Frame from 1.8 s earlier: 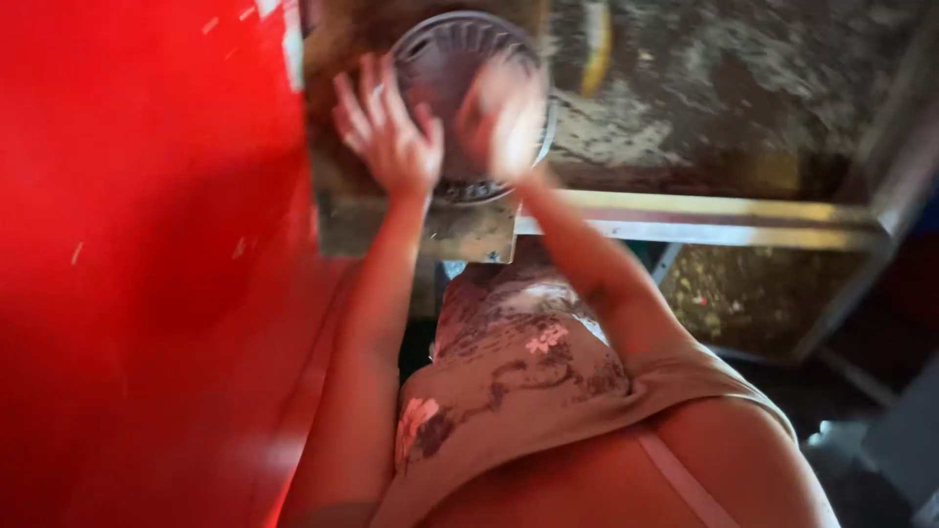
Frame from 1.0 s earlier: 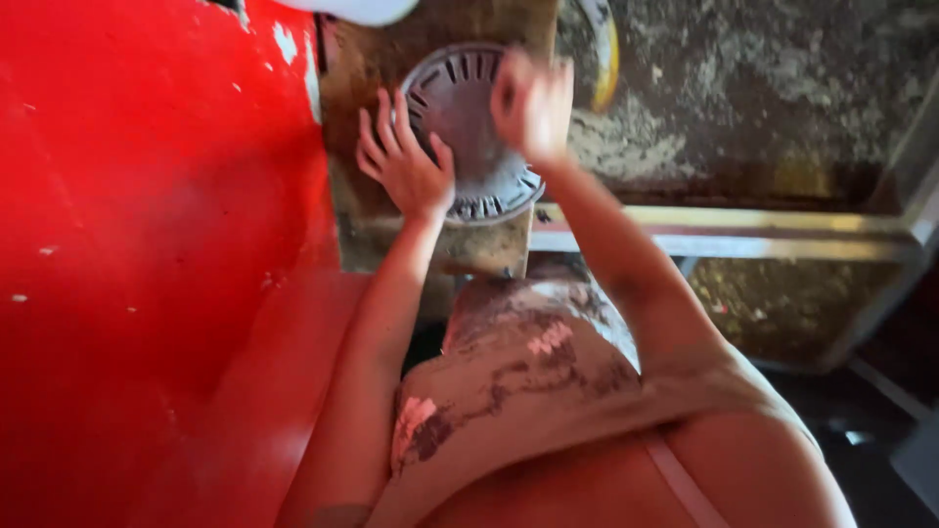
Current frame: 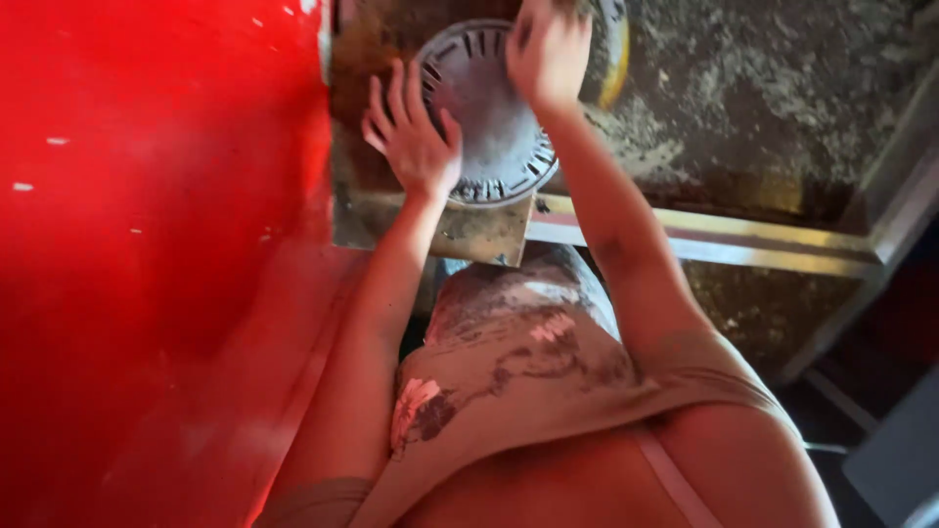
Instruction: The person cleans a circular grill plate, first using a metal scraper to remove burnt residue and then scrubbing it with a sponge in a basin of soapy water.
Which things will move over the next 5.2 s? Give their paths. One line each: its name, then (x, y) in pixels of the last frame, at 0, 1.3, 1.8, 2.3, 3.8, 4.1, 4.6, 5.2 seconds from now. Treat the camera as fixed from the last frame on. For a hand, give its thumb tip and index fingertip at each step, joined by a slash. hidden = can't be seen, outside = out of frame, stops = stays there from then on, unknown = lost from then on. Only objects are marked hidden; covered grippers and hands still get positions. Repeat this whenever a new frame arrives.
round slotted metal grill plate: (487, 111) (481, 103) (478, 101) (476, 90) (494, 132) stops
dark scouring sponge: hidden hidden hidden hidden (520, 85) (507, 67) hidden hidden
left hand: (447, 111)/(410, 62) (438, 108)/(406, 59) (441, 107)/(439, 49) (440, 98)/(439, 36) (454, 109)/(422, 84) (451, 108)/(420, 83) (451, 104)/(423, 70) (438, 109)/(420, 78)
right hand: (518, 26)/(525, 24) (479, 111)/(480, 110) (516, 16)/(521, 16) (513, 2)/(531, 3) (511, 118)/(526, 68) (502, 69)/(517, 46) (457, 60)/(452, 38) (466, 63)/(459, 44)

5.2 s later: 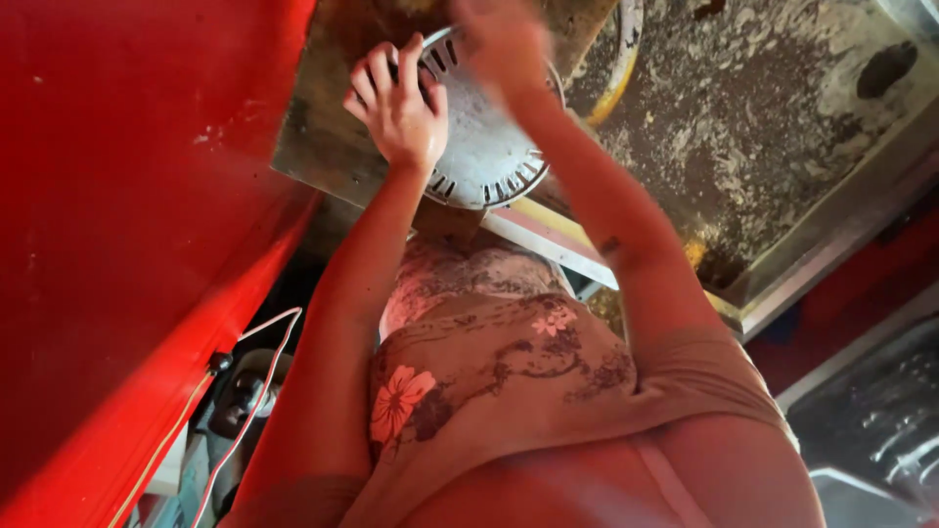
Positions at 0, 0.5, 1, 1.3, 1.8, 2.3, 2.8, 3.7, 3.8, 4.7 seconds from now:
round slotted metal grill plate: (480, 114) (477, 110) (491, 112) (490, 110) (491, 96) (499, 103) (489, 103) (489, 114) (493, 115) (499, 122)
right hand: (468, 35)/(465, 12) (484, 39)/(490, 7) (469, 61)/(474, 40) (497, 12)/outside (495, 9)/(509, 5) (495, 100)/(499, 75) (510, 42)/(514, 13) (507, 52)/(514, 14) (510, 59)/(517, 23) (510, 68)/(519, 49)

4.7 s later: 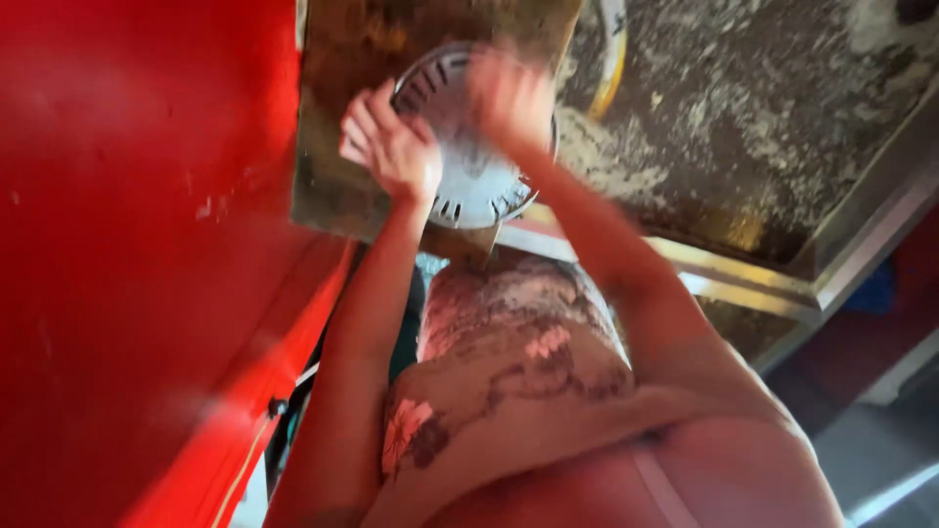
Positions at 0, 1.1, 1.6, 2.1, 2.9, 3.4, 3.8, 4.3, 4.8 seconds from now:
round slotted metal grill plate: (471, 135) (469, 122) (469, 130) (471, 125) (469, 122) (463, 113) (459, 108) (463, 111) (472, 102)
dark scouring sponge: hidden hidden hidden hidden hidden hidden hidden (458, 128) (500, 104)
left hand: (406, 113)/(382, 77) (420, 111)/(388, 81) (420, 99)/(386, 68) (415, 110)/(389, 78) (419, 95)/(389, 64) (413, 93)/(381, 70) (407, 89)/(376, 68) (405, 86)/(375, 60) (403, 85)/(378, 56)
right hand: (478, 82)/(483, 63) (501, 83)/(517, 53) (498, 89)/(505, 63) (498, 83)/(510, 71) (514, 85)/(526, 80) (493, 75)/(507, 58) (483, 77)/(500, 58) (472, 77)/(479, 65) (486, 30)/(499, 22)

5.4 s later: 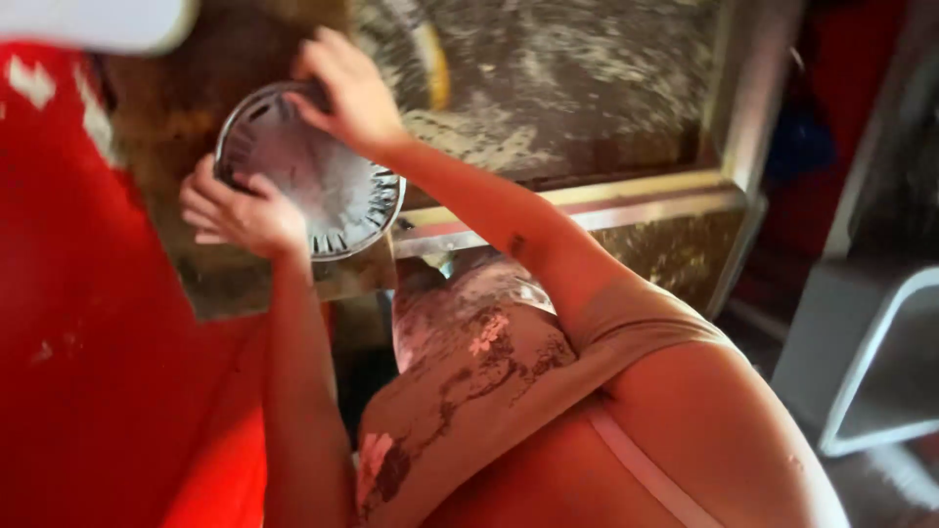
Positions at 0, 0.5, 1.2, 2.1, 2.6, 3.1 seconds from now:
round slotted metal grill plate: (310, 170) (284, 227) (325, 196) (295, 181) (301, 181) (305, 169)
dark scouring sponge: (314, 97) (468, 175) (414, 199) (507, 72) (263, 179) (278, 121)
left hand: (253, 169)/(216, 152) (321, 179)/(301, 152) (264, 175)/(237, 177) (254, 186)/(208, 171) (256, 199)/(215, 179) (262, 188)/(214, 165)
right hand: (307, 90)/(321, 65) (462, 155)/(464, 152) (408, 198)/(409, 180) (529, 38)/(507, 41) (266, 165)/(258, 141) (273, 128)/(274, 109)

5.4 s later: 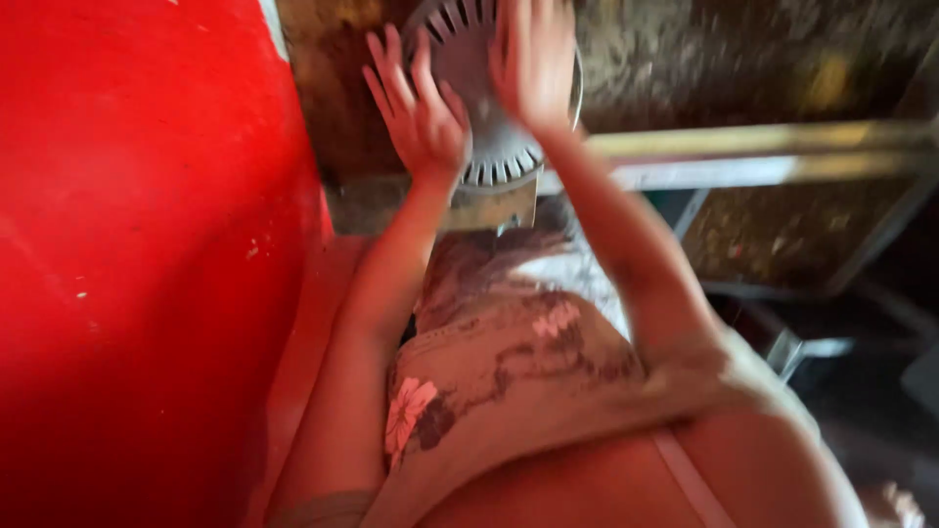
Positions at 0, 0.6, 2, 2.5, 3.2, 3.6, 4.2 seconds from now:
round slotted metal grill plate: (489, 85) (493, 87) (499, 90) (487, 114) (461, 152) (440, 105) (450, 110)
dark scouring sponge: hidden hidden hidden (601, 28) (862, 390) (691, 75) (524, 151)
left hand: (440, 83)/(418, 34) (449, 85)/(421, 36) (465, 89)/(437, 40) (454, 109)/(431, 69) (497, 139)/(503, 105) (383, 119)/(372, 94) (437, 112)/(390, 50)

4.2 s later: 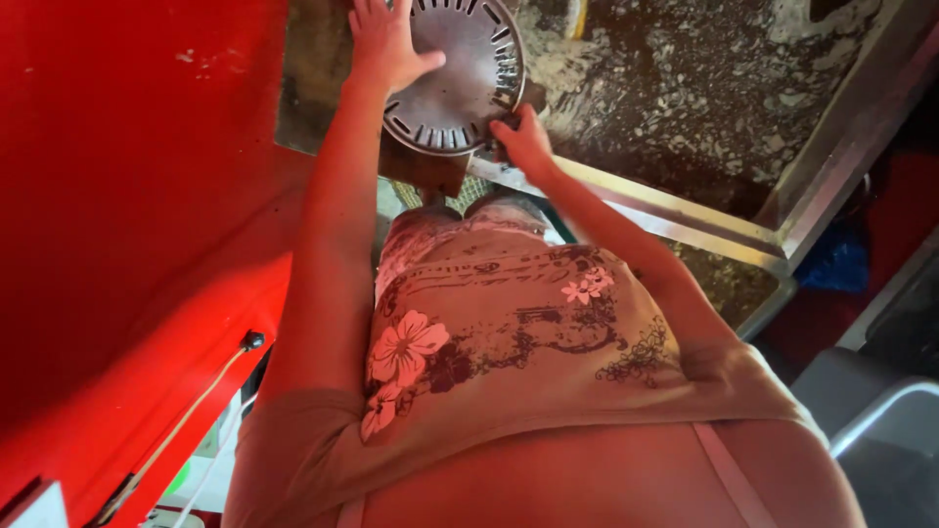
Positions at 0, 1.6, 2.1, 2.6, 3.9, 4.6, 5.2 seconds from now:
round slotted metal grill plate: (449, 66) (502, 29) (509, 16) (506, 21) (501, 10) outside outside
dark scouring sponge: (506, 128) hidden outside outside hidden hidden hidden
left hand: (436, 63)/outside (438, 20)/outside (435, 12)/outside (431, 12)/outside (469, 35)/outside (455, 30)/outside (458, 19)/outside

